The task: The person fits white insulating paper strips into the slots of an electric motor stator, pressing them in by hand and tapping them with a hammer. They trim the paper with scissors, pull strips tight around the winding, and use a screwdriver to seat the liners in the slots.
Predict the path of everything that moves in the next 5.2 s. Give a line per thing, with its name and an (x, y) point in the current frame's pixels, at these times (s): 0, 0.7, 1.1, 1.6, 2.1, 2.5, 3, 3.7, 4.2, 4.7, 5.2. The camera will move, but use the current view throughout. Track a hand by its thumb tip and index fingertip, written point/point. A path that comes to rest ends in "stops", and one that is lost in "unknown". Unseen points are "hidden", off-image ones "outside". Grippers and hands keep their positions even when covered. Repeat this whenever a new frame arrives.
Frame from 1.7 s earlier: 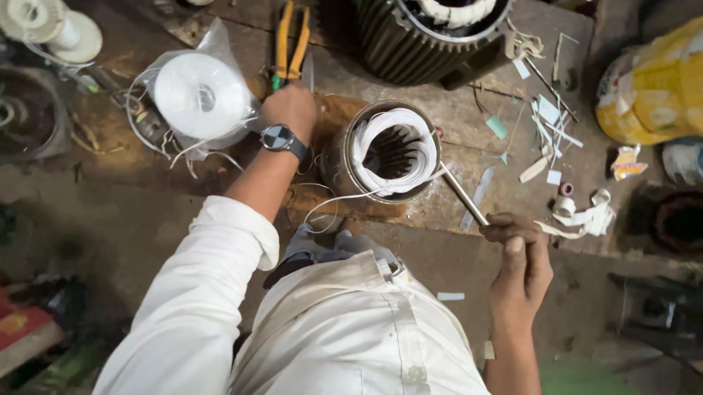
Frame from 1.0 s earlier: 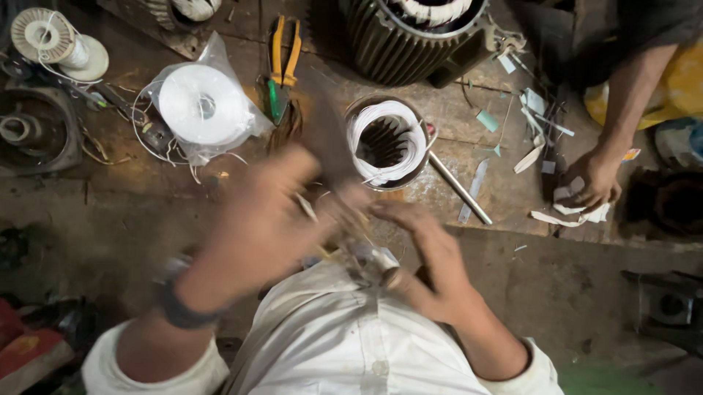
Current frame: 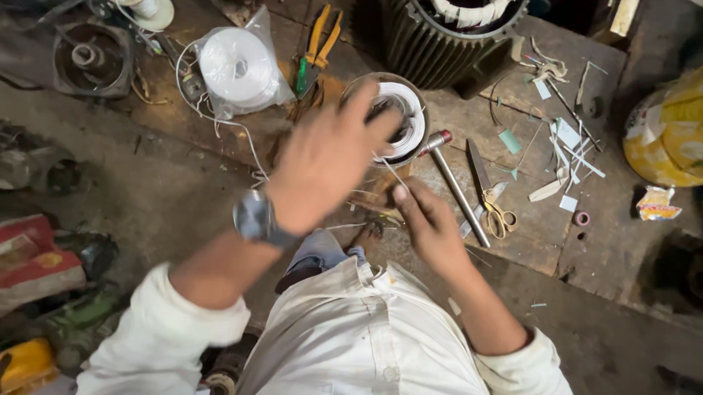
brass-handled scissors: (487, 194) (487, 194) (487, 194) (482, 192) (492, 214) (492, 223) (398, 164) (499, 199) (488, 195) stops
thin white binding strip: (395, 178) (362, 204) (351, 166) (329, 173) (331, 178) (322, 199) (329, 217) (327, 199) (383, 218) (342, 226) (364, 217)
left hand: (375, 155)/(381, 134) (365, 130)/(354, 139) (383, 159)/(350, 158) (326, 176)/(316, 174) (319, 183)/(310, 189) (300, 222)/(290, 222) (306, 259)/(300, 250) (311, 216)/(303, 214) (367, 223)/(357, 196) (344, 221)/(348, 171) (313, 204)/(322, 194)
right hand: (394, 194)/(387, 200) (400, 196)/(406, 210) (382, 273)/(393, 254) (490, 227)/(507, 201) (521, 233)/(509, 228) (482, 268)/(502, 258) (416, 214)/(434, 188) (512, 209)/(523, 200) (404, 215)/(403, 204) (354, 242)/(359, 213) (409, 233)/(400, 209)

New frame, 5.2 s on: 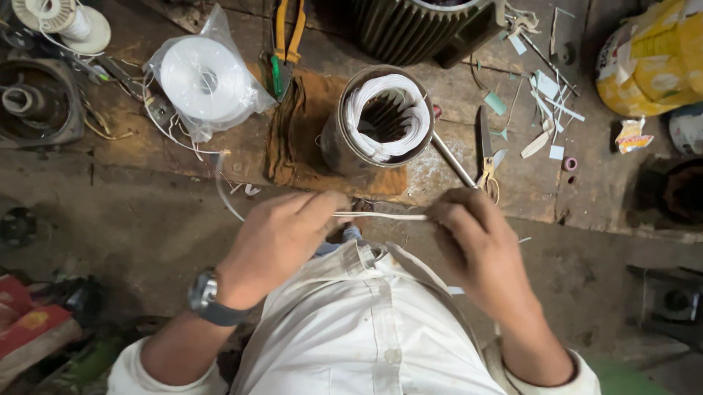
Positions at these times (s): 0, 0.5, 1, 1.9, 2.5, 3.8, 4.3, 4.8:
thin white binding strip: (382, 216) (366, 240) (408, 205) (374, 203) (393, 187) (478, 219) (451, 174) (454, 149)
left hand: (336, 219)/(344, 208) (324, 203)/(322, 180) (352, 226)/(362, 210) (381, 217)/(377, 208) (382, 213)/(378, 207) (453, 232)/(447, 218) (420, 190)/(421, 170) (424, 170)/(406, 152)
right hand: (436, 226)/(426, 207) (432, 266)/(430, 247) (425, 211)/(405, 234) (397, 229)/(385, 240) (389, 228)/(400, 210) (587, 169)/(563, 156) (489, 188)/(487, 167) (514, 154)/(508, 137)

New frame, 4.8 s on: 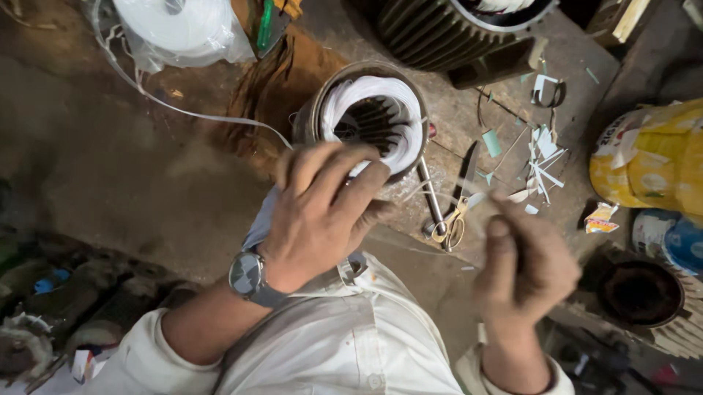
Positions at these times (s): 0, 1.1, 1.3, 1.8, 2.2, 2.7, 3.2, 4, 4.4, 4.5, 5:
steel stator with white windings: (365, 123) (346, 95) (340, 82) (343, 99) (340, 95) (339, 96) (340, 97) (335, 97) (330, 87) (330, 87) (336, 102)
thin white binding strip: (434, 189) (263, 113) (263, 102) (261, 100) (251, 116) (257, 100) (253, 106) (242, 103) (238, 101) (245, 96) (249, 92)
left hand: (393, 202)/(380, 174) (357, 191)/(357, 164) (360, 199)/(334, 147) (358, 216)/(331, 158) (360, 214)/(337, 139) (352, 208)/(337, 151) (352, 207)/(340, 156) (348, 178)/(336, 140) (349, 164)/(334, 134) (349, 162)/(334, 136) (344, 177)/(360, 155)
right hand: (494, 217)/(495, 199) (432, 183)/(427, 149) (414, 172)/(404, 133) (403, 172)/(391, 131) (403, 183)/(386, 145) (404, 156)/(374, 119) (393, 179)/(364, 146) (387, 152)/(389, 150) (369, 140)/(373, 139) (372, 143)/(378, 143) (379, 129)/(384, 129)

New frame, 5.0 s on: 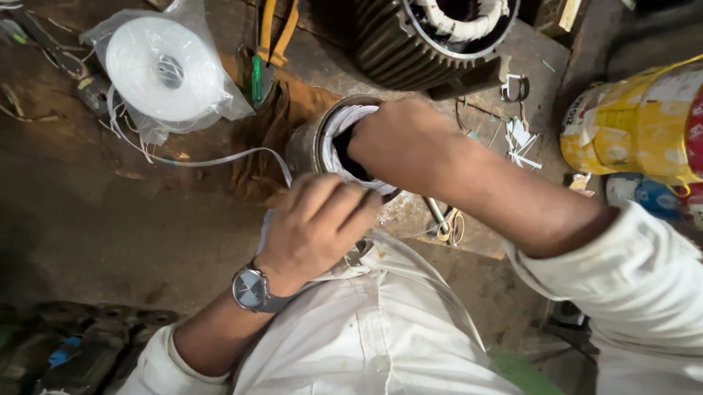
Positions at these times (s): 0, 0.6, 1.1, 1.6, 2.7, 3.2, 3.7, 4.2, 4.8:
steel stator with white windings: (343, 145) (345, 138) (355, 148) (355, 148) (355, 148) (355, 148) (355, 150) (353, 154) (353, 157)
thin white binding strip: (264, 150) (273, 153) (367, 162) outside (418, 226) (410, 246) (257, 180) (282, 173) (279, 179)
left hand: (365, 212)/(377, 191) (382, 205)/(388, 184) (357, 203)/(367, 199) outside (383, 225)/(366, 185) (396, 226)/(375, 221) (377, 215)/(360, 218) (367, 252)/(375, 233) (364, 254)/(380, 236)
right hand: (382, 159)/(386, 158) (389, 159)/(375, 153) (392, 207)/(382, 183) (418, 315)/(406, 292) (468, 243)/(452, 224) (471, 234)/(471, 216) (474, 211)/(471, 187) (440, 212)/(418, 176) (436, 207)/(406, 179)

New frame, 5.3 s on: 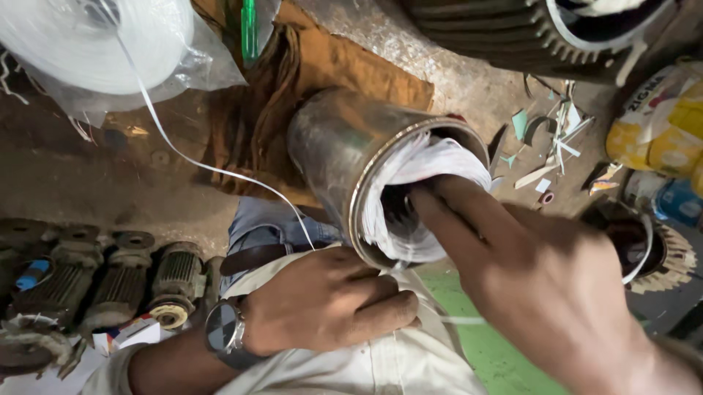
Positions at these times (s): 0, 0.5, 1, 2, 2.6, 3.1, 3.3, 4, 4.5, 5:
steel stator with white windings: (390, 178) (385, 179) (378, 156) (399, 180) (399, 180) (399, 180) (399, 180) (399, 180) (404, 180) (393, 159)
thin white binding strip: (286, 200) (253, 220) (265, 195) outside (386, 275) (409, 279) (427, 303) (407, 220) (389, 227) (422, 210)
left hand: (397, 322)/(406, 302) (399, 306)/(418, 280) (408, 256)/(409, 238) outside (405, 268)/(396, 247) (381, 183)/(366, 163) (403, 173)/(366, 155) (422, 119)/(404, 137) (376, 232)/(399, 210) (376, 214)/(373, 213)
right hand: (478, 237)/(434, 194) (431, 203)/(425, 199) (424, 181)/(414, 171) outside (410, 251)/(355, 222) (403, 347)/(405, 329) outside (417, 278)/(403, 262) (414, 237)/(437, 205) (401, 212)/(421, 185)

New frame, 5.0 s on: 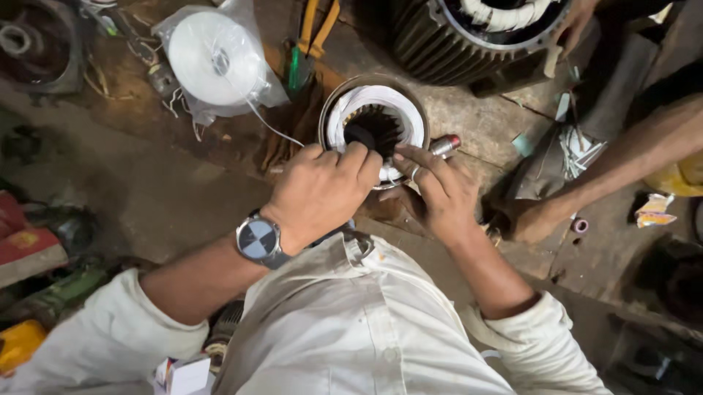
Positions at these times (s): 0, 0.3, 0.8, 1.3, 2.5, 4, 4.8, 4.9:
thin white binding strip: (401, 176) (396, 183) (384, 181) (369, 202) (401, 204) (346, 189) (356, 174) (347, 180)
left hand: (361, 172)/(359, 169) (362, 184)/(362, 181) (366, 174)/(366, 169) (351, 280)/(344, 258) (410, 228)/(405, 194) (323, 193)/(338, 180) (298, 160)/(286, 172) (295, 159)/(279, 171)
right hand: (393, 189)/(398, 155) (413, 194)/(412, 167) (412, 186)/(416, 160) (476, 255)/(464, 248) (437, 216)/(437, 204) (487, 202)/(475, 162) (499, 156)/(489, 179) (505, 176)/(490, 192)

